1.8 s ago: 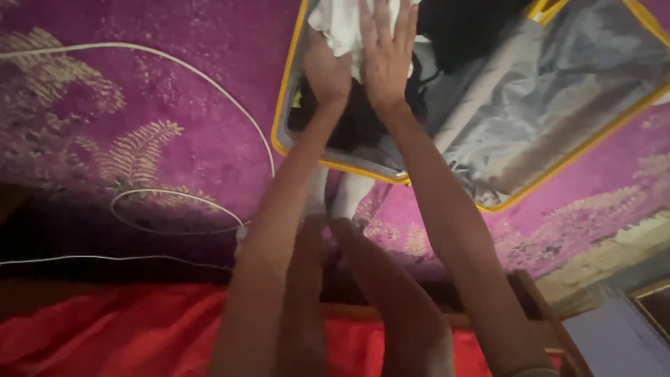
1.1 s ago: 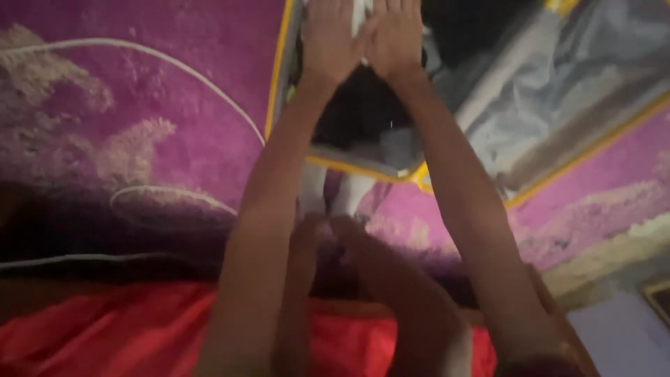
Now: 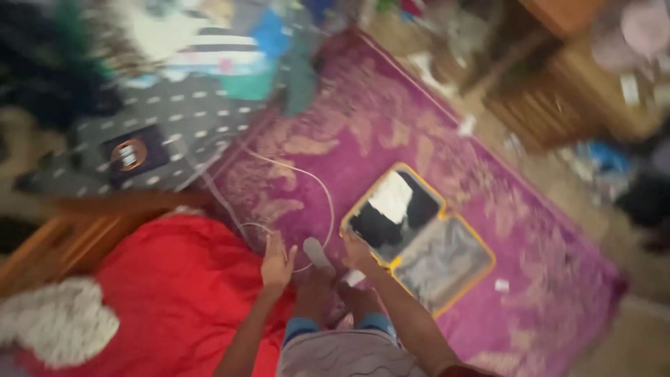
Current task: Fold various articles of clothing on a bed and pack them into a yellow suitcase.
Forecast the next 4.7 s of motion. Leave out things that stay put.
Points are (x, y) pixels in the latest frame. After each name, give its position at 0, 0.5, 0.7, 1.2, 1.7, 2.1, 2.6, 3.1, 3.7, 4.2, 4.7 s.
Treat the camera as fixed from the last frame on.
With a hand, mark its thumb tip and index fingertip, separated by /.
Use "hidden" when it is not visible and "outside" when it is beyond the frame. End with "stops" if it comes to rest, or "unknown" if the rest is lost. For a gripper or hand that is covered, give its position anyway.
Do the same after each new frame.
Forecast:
left hand: (295, 244)/(276, 229) (201, 205)/(170, 192) (165, 191)/(130, 181) (128, 127)/(102, 119) (61, 44)/(29, 36) (24, 16)/outside (39, 10)/(19, 3) (103, 15)/(84, 6) (99, 14)/(79, 7) outside outside
right hand: (338, 253)/(341, 224) (227, 182)/(209, 148) (204, 169)/(185, 138) (167, 97)/(142, 69) (111, 25)/outside (82, 1)/outside outside outside outside outside outside

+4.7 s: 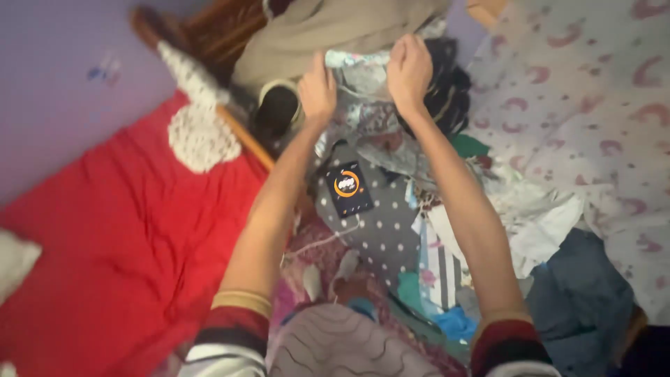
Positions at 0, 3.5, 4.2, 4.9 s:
light blue paisley garment: (368, 110) outside outside outside
left hand: (330, 71)/(323, 56) outside outside unknown
right hand: (399, 47)/(398, 51) outside outside outside

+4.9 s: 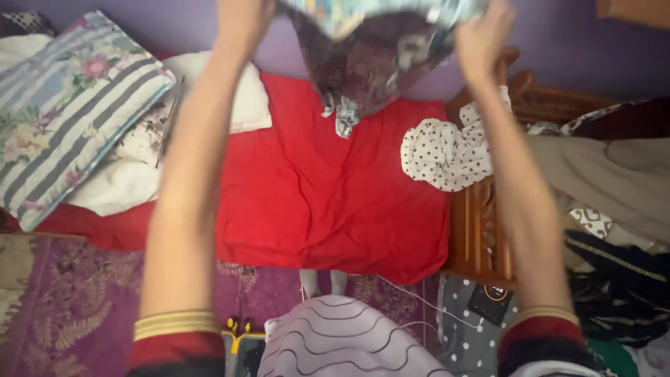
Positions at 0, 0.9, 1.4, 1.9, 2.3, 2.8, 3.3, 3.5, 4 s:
light blue paisley garment: (366, 50) (343, 158) (341, 179) (333, 178) (331, 173) (336, 147) (341, 134) (337, 133) (335, 140)
right hand: (455, 21)/(459, 7) (373, 230)/(371, 217) (369, 245)/(369, 231) (366, 260)/(367, 250) (364, 252)/(362, 239) (380, 157)/(380, 147) (372, 119)/(387, 111) (365, 157)/(368, 144) (358, 158)/(359, 145)

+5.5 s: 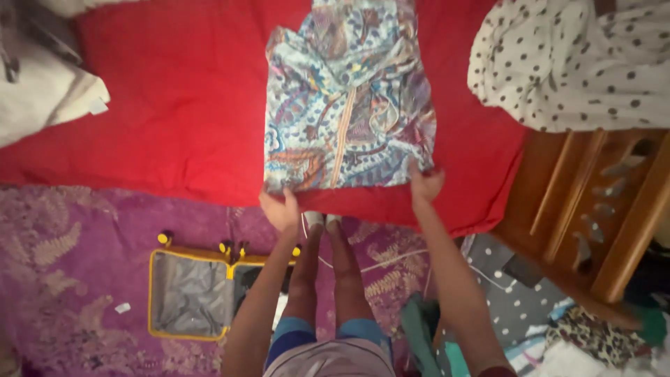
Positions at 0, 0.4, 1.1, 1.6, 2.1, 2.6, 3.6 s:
light blue paisley garment: (349, 105) (343, 112) (341, 140) (342, 86) (338, 89) (340, 95) (318, 83)
left hand: (289, 188)/(265, 181) (283, 189)/(269, 193) (271, 204)/(263, 204) (319, 61)/(286, 35) (337, 157)/(328, 116) (310, 139)/(312, 123) (321, 157)/(312, 138)
right hand: (409, 159)/(436, 162) (392, 174)/(391, 180) (407, 207)/(407, 207) (384, 77)/(413, 50) (350, 134)/(368, 96) (399, 121)/(427, 117) (286, 120)/(289, 93)

